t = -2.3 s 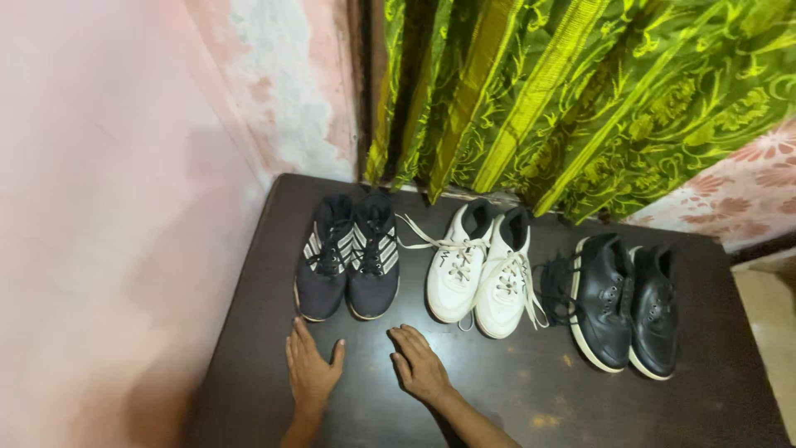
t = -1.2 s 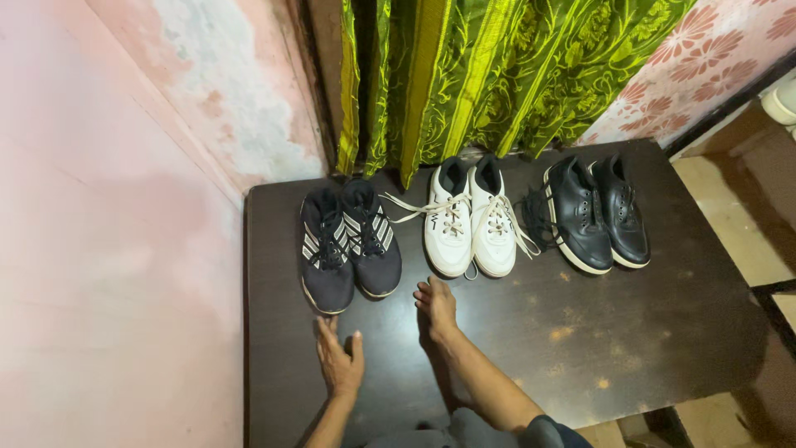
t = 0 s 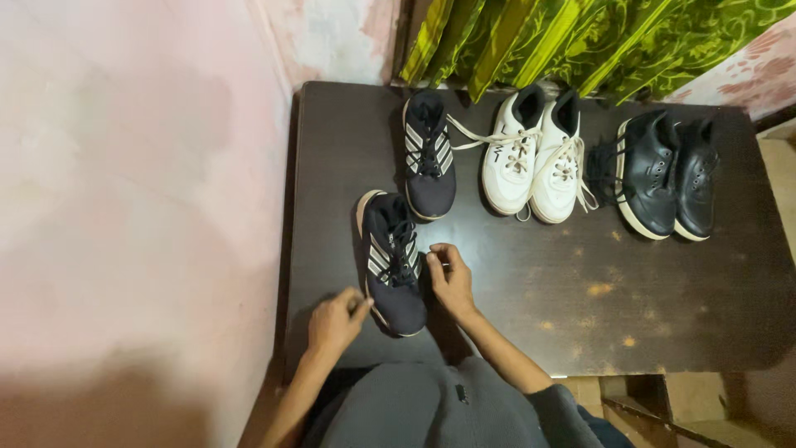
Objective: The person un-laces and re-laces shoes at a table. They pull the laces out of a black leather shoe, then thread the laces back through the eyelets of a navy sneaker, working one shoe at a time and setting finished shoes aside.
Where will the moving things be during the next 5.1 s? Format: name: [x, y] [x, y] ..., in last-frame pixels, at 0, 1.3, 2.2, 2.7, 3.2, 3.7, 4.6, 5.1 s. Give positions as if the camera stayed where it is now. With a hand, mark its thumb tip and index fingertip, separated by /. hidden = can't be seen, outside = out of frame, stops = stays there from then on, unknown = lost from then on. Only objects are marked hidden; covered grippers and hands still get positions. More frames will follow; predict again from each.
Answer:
navy sneaker with white stripes: [392, 264] [400, 276] [400, 275] [407, 281] [401, 283] [401, 283] [404, 289] [401, 292]
black shoelace: [400, 259] [423, 257] [408, 258] [413, 268] [414, 273] [413, 277] [418, 288] [413, 292]
left hand: [371, 303]/[360, 300] [401, 279]/[400, 254] [402, 180]/[387, 182] [415, 270]/[407, 262] [370, 229]/[373, 232] [324, 165]/[257, 123] [406, 296]/[402, 285] [426, 284]/[426, 281]
right hand: [424, 250]/[427, 242] [473, 226]/[475, 232] [405, 266]/[415, 260] [412, 260]/[408, 264] [504, 221]/[500, 236] [548, 186]/[561, 155] [428, 273]/[428, 266] [430, 277]/[429, 271]

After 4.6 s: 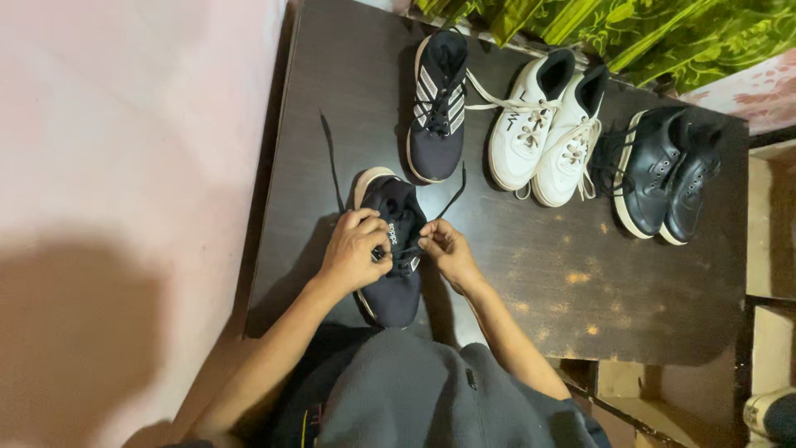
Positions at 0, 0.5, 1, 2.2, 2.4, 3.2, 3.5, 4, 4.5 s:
navy sneaker with white stripes: [389, 251] [386, 254] [386, 258] [383, 255] [379, 252] [392, 245] [389, 244] [396, 247] [416, 235]
black shoelace: [404, 253] [399, 256] [394, 254] [380, 240] [373, 242] [378, 245] [378, 243] [415, 247] [441, 244]
left hand: [389, 258]/[386, 246] [414, 249]/[413, 246] [402, 170]/[405, 177] [381, 238]/[351, 253] [363, 238]/[356, 251] [366, 242]/[362, 240] [377, 236]/[373, 237] [387, 241]/[354, 202] [404, 257]/[408, 215]
right hand: [415, 238]/[417, 230] [416, 242]/[417, 236] [419, 245]/[408, 241] [390, 258]/[391, 249] [391, 255]/[386, 246] [389, 254]/[388, 250] [391, 257]/[393, 246] [444, 243]/[433, 252] [454, 232]/[432, 234]

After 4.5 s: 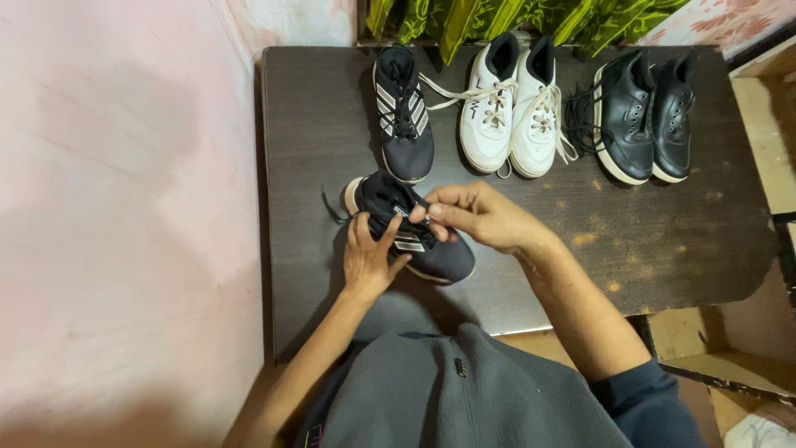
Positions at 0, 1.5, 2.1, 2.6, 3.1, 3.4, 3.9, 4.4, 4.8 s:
black shoelace: [417, 224] [414, 224] [417, 238] [426, 246] [433, 239] [444, 233] [452, 230] [427, 232] [429, 237]
left hand: [408, 256]/[400, 215] [414, 252]/[408, 228] [410, 239]/[408, 219] [413, 254]/[405, 231] [422, 255]/[411, 219] [422, 256]/[416, 219] [422, 255]/[417, 221] [414, 255]/[414, 221] [446, 272]/[414, 210]
right hand: [429, 212]/[413, 221] [413, 179]/[410, 190] [418, 229]/[427, 229] [430, 227]/[429, 232] [469, 225]/[457, 234] [505, 220]/[495, 231] [548, 211]/[539, 225] [523, 111]/[510, 93] [429, 245]/[428, 233]

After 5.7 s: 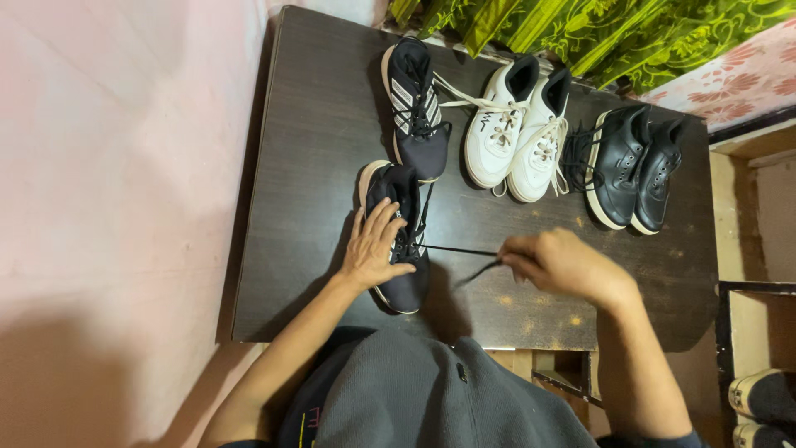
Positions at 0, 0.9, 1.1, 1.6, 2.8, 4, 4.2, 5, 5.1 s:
navy sneaker with white stripes: [396, 238] [399, 243] [399, 243] [400, 246] [417, 246] [407, 247] [411, 251] [447, 256] [447, 255]
black shoelace: [429, 248] [407, 254] [409, 256] [412, 262] [444, 246] [402, 235] [405, 255] [449, 259] [453, 263]
left hand: [414, 270]/[404, 221] [405, 272]/[383, 239] [404, 276]/[385, 241] [415, 281]/[396, 229] [419, 283]/[407, 216] [431, 163]/[432, 128] [407, 251]/[423, 224] [431, 266]/[418, 244] [435, 267]/[418, 246]
right hand: [505, 258]/[503, 255] [444, 253]/[432, 243] [431, 254]/[430, 250] [417, 258]/[420, 257] [485, 221]/[495, 239] [418, 273]/[429, 255] [420, 261]/[434, 252] [480, 263]/[481, 253] [483, 265]/[479, 252]

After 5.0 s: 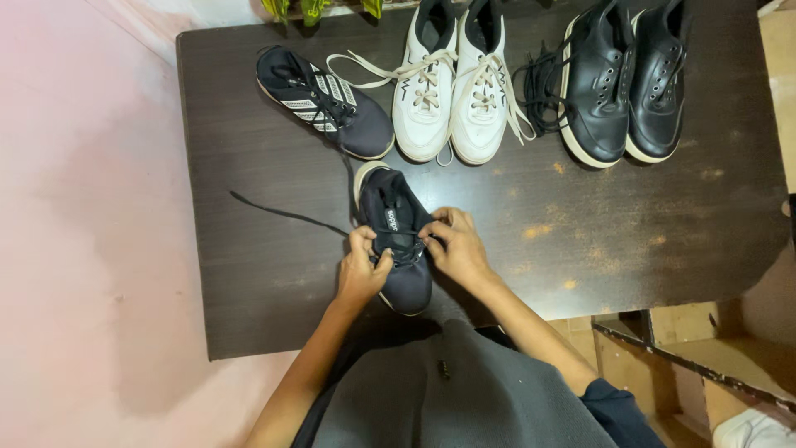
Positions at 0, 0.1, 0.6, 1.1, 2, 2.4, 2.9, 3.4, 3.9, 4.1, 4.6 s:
navy sneaker with white stripes: [396, 240] [393, 239] [395, 237] [398, 234] [397, 231] [399, 230] [402, 232] [409, 229] [410, 229] [402, 231] [394, 234]
black shoelace: [398, 243] [399, 248] [406, 216] [405, 231] [408, 239] [376, 223] [405, 235] [425, 240] [397, 238] [384, 241] [378, 219]
left hand: [389, 252]/[369, 233] [393, 252]/[369, 235] [394, 254]/[359, 230] [394, 246]/[388, 234] [399, 242]/[392, 229] [405, 243]/[399, 226] [405, 247]/[403, 227] [430, 253]/[425, 242] [383, 239]/[381, 258] [378, 237]/[387, 242] [330, 133]/[285, 90]
right hand: [428, 241]/[424, 232] [427, 244]/[416, 233] [413, 184]/[410, 195] [403, 206]/[409, 212] [410, 203]/[412, 216] [342, 143]/[341, 155] [427, 225]/[435, 208] [430, 225]/[433, 224] [438, 220]/[446, 216] [429, 224]/[435, 217] [422, 228]/[430, 209]

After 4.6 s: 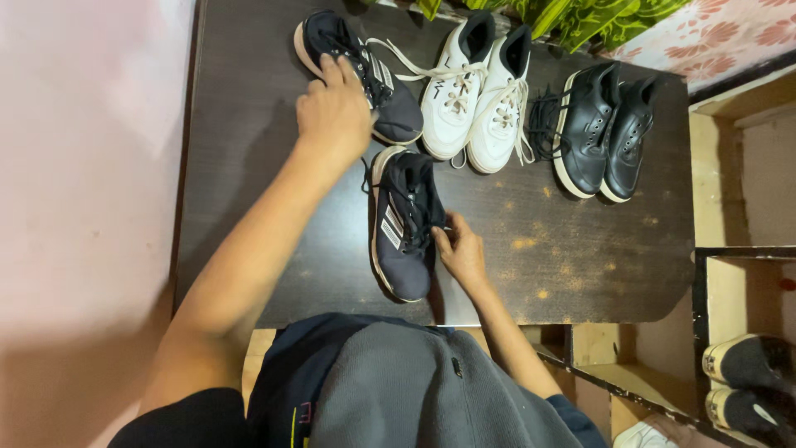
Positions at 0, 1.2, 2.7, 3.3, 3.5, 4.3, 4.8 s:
navy sneaker with white stripes: [402, 225] [404, 230] [402, 234] [397, 235] [395, 240] [403, 234] [405, 234]
black shoelace: [398, 205] [408, 245] [421, 242] [419, 200] [405, 232] [427, 264] [431, 216]
left hand: [371, 111]/[339, 56] [407, 228]/[416, 210] [422, 245]/[413, 244] [438, 109]/[452, 95] [420, 157]/[428, 127] [404, 295]/[410, 219] [406, 235]/[406, 224]
right hand: [432, 224]/[441, 207] [416, 263]/[421, 254] [439, 252]/[426, 247] [424, 263]/[414, 256] [416, 270]/[414, 260] [467, 292]/[476, 300] [520, 203]/[490, 176]

